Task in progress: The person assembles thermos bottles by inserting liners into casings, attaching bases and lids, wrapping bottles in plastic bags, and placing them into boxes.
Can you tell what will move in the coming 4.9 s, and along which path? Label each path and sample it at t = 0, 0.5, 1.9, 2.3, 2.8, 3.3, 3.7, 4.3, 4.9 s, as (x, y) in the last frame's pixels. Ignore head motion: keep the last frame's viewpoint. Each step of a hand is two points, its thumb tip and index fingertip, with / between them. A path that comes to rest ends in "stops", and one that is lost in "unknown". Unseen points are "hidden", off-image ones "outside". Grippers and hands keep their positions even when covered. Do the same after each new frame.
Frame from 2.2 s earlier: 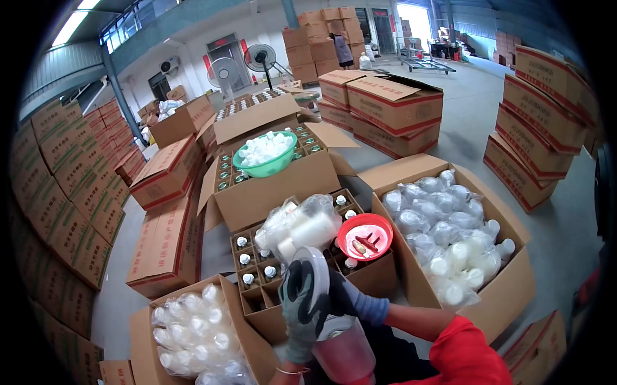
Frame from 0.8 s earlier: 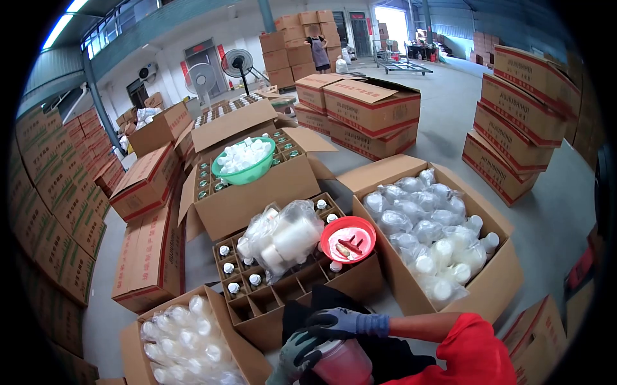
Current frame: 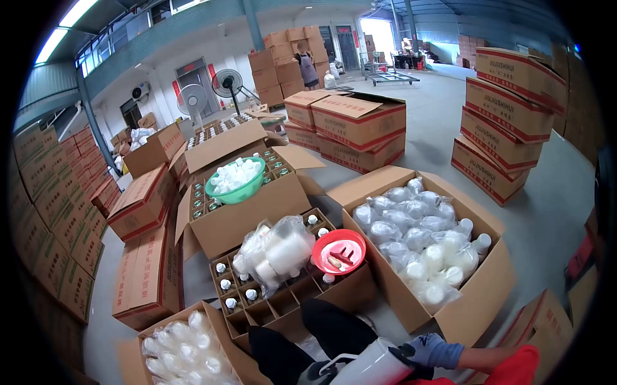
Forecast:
lavender thermos with handle: (374, 368) (360, 352) (283, 332) (283, 316) (270, 331) (276, 345) (279, 362) (275, 342) (279, 348)
lavender thermos base with black plug: (395, 354) (391, 339) (300, 321) (304, 301) (278, 316) (285, 328) (293, 348) (298, 323) (302, 330)
red-handled pronged tool: (342, 257) (342, 257) (342, 257) (342, 257) (337, 254) (308, 305) (288, 325) (308, 307) (324, 325)
left hand: (338, 376)/(337, 356) (338, 367)/(342, 349) (266, 339)/(266, 335) (252, 318)/(255, 318) (236, 328)/(242, 325) (258, 336)/(261, 334) (263, 338)/(272, 337) (241, 337)/(245, 332) (262, 339)/(264, 331)
right hand: (395, 360)/(398, 347) (373, 313)/(358, 323) (312, 315)/(294, 308) (301, 302)/(299, 292) (343, 259)/(340, 251) (309, 307)/(296, 303) (323, 337)/(298, 343) (298, 312)/(297, 314) (325, 324)/(305, 328)

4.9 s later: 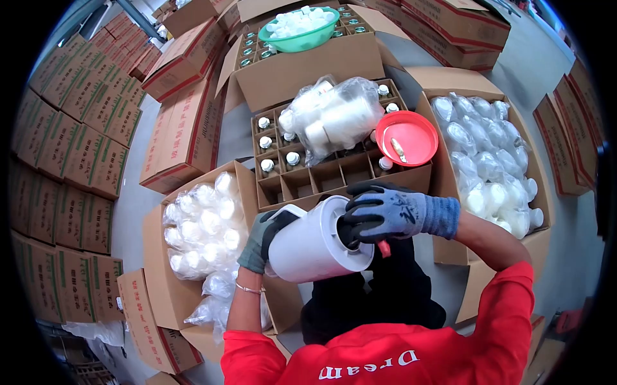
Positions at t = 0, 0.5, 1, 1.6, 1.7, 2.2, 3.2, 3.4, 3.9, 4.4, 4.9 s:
lavender thermos with handle: (310, 244) (312, 232) (343, 246) (358, 296) (362, 293) (372, 295) (372, 295) (372, 295) (372, 295) (372, 295) (366, 297)
lavender thermos base with black plug: (348, 234) (361, 228) (390, 288) hidden hidden hidden hidden hidden hidden hidden hidden
red-handled pronged tool: (379, 239) (386, 241) (415, 153) stops
clear plastic bag: hidden hidden (469, 166) (468, 159) (470, 153) (471, 117) (341, 153) (354, 159) (355, 209) (374, 259) (363, 278)
left hand: (293, 230)/(298, 219) (280, 209)/(288, 199) (342, 219)/(323, 183) (338, 292)/(343, 258) (337, 281)/(344, 253) (377, 203)/(380, 161) (328, 177)/(329, 162) (340, 187)/(335, 167) (336, 216)/(337, 202) (351, 269)/(355, 255) (316, 307)/(312, 276)
right hand: (381, 237)/(356, 238) (389, 239)/(374, 229) (424, 149)/(430, 142) (468, 147)/(470, 149) (472, 135)/(472, 137) (451, 82)/(447, 71) (371, 146)/(364, 144) (388, 159)/(379, 145) (379, 212)/(384, 196) (394, 295)/(394, 279) (408, 328)/(401, 318)

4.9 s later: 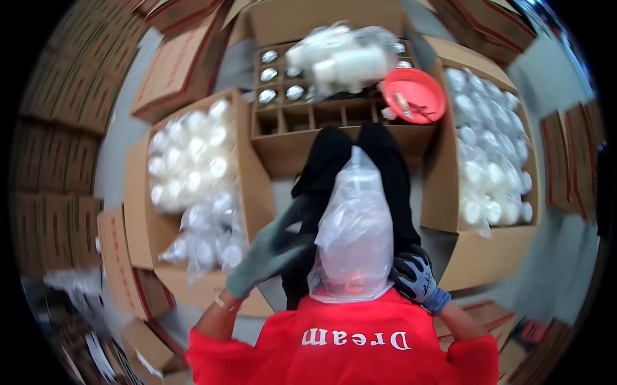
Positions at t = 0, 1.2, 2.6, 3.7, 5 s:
lavender thermos with handle: (355, 245) (183, 230) (185, 250) stops
clear plastic bag: (355, 223) (179, 229) (185, 250) stops
white thermos with handle: (355, 67) (355, 67) (350, 67) (374, 124) (361, 156)
clear plastic bag: (361, 56) (361, 56) (352, 49) (377, 100) (366, 142)
white thermos in plastic bag: (316, 45) (316, 45) (316, 45) (331, 90) (333, 88)
white thermos cup lid: (325, 73) (325, 73) (321, 71) hidden (336, 157)
left hand: (307, 243)/(305, 206) (198, 230)/(197, 232) (314, 66)/(314, 64) (348, 111)/(345, 79) (341, 109)/(354, 96)
right hand: (396, 287)/(391, 274) (292, 201)/(281, 189) (377, 55)/(378, 55) (390, 112)/(401, 103) (347, 124)/(353, 117)

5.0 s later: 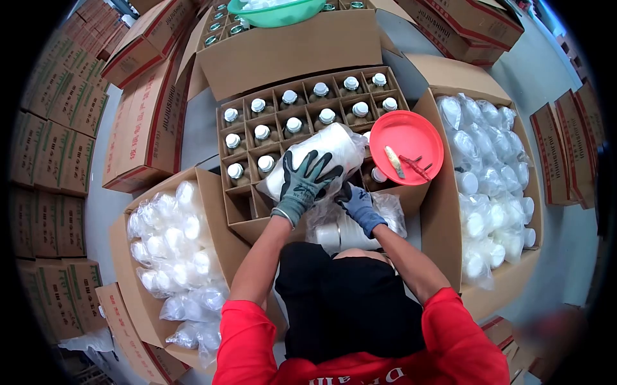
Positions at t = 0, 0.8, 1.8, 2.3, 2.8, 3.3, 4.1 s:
white thermos with handle: (355, 231) (374, 227) (401, 230) (397, 225) (365, 351) (358, 349) (364, 338)
clear plastic bag: (359, 223) (360, 226) (279, 326) stops
white thermos in plastic bag: (313, 162) (316, 155) (362, 220) stops
white thermos base with black plug: hidden hidden hidden hidden (365, 334) (351, 346) (370, 320)
white thermos cup lid: (327, 237) hidden (379, 232) (392, 207) hidden hidden hidden
left hand: (326, 188)/(340, 171) (326, 175)/(335, 147) (270, 247)/(272, 236) (317, 219)/(321, 202) (341, 349)/(350, 340) (318, 311)/(328, 287) (274, 336)/(304, 313)
right hand: (335, 199)/(340, 187) (320, 200)/(321, 202) (418, 213)/(428, 201) (420, 264)/(431, 250) (409, 327)/(415, 309) (363, 360)/(363, 355) (412, 314)/(407, 301)

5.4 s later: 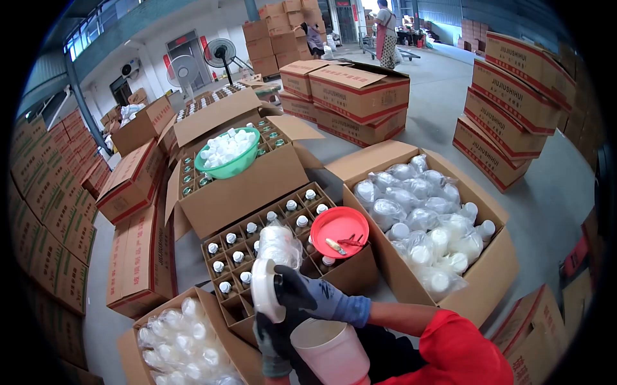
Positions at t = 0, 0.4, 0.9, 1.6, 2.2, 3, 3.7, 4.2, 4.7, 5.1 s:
white thermos with handle: (333, 353) (333, 353) (333, 353) (333, 353) (333, 353) (333, 353) (333, 353) (327, 365) (293, 368) (286, 367)
white thermos base with black plug: (268, 290) (271, 287) (292, 290) (286, 286) (339, 231) stops
silver glass liner with white stopper: (245, 278) (245, 278) (245, 278) (245, 278) (245, 278) (236, 275) (276, 288) (285, 312) (295, 337) (304, 356)
white thermos cup lid: hidden hidden hidden (346, 378) hidden hidden hidden (379, 366) (363, 357) (351, 370)
left hand: (262, 315)/(269, 293) (241, 296)/(270, 276) (316, 317)/(302, 291) (301, 315)/(297, 293) (261, 289)/(254, 276) (237, 299)/(236, 291) (237, 286)/(247, 274) (308, 352)/(285, 327) (309, 362)/(287, 338) (292, 383)/(272, 361)
right hand: (289, 306)/(276, 280) (290, 295)/(275, 274) (301, 286)/(280, 275) (292, 288)/(278, 277) (306, 242)/(305, 233) (233, 276)/(228, 267) (323, 304)/(309, 277) (382, 373)/(373, 347) (374, 375)/(355, 345) (321, 381)/(282, 341)

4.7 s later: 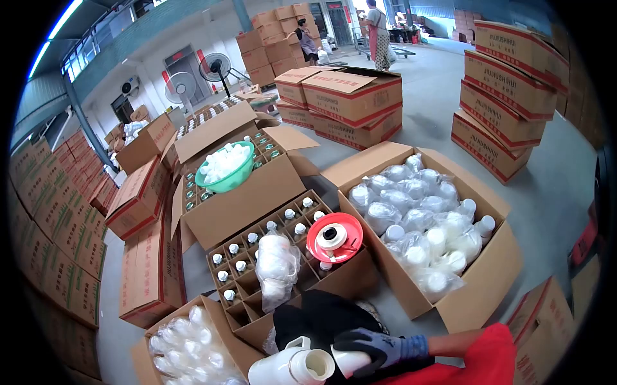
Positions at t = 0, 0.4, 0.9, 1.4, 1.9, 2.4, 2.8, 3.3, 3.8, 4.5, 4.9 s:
white thermos with handle: (287, 369) (277, 367) (274, 361) (279, 342) (287, 368) (286, 353) (293, 347) (290, 342) (322, 345) (329, 353) (329, 353)
white thermos base with black plug: (332, 236) (332, 236) (332, 236) (332, 236) (332, 236) (332, 236) (332, 236) (332, 236) (329, 238) (281, 295) (305, 330)
silver glass liner with white stopper: (282, 337) (290, 355) (281, 337) (342, 336) (339, 361) hidden hidden hidden hidden hidden hidden
white thermos cup lid: (351, 359) (340, 371) (340, 371) (340, 371) (334, 342) (312, 331) (343, 335) (333, 354) hidden hidden hidden
left hand: (295, 361)/(276, 339) (282, 381)/(264, 361) (292, 382)/(275, 365) (248, 352)/(235, 339) (268, 376)/(254, 365) (279, 378)/(267, 367) (264, 367)/(258, 357) (269, 340)/(269, 324) (310, 336)/(313, 321) (301, 313)/(284, 288) (304, 345)/(302, 325)
right hand: (357, 376)/(336, 347) (299, 379)/(264, 340) (272, 365)/(256, 324) (319, 354)/(315, 315) (343, 358)/(338, 323) (317, 341)/(307, 312) (345, 341)/(337, 320) (345, 351)/(354, 358) (325, 236)/(320, 233) (280, 291)/(266, 291) (311, 304)/(301, 293)

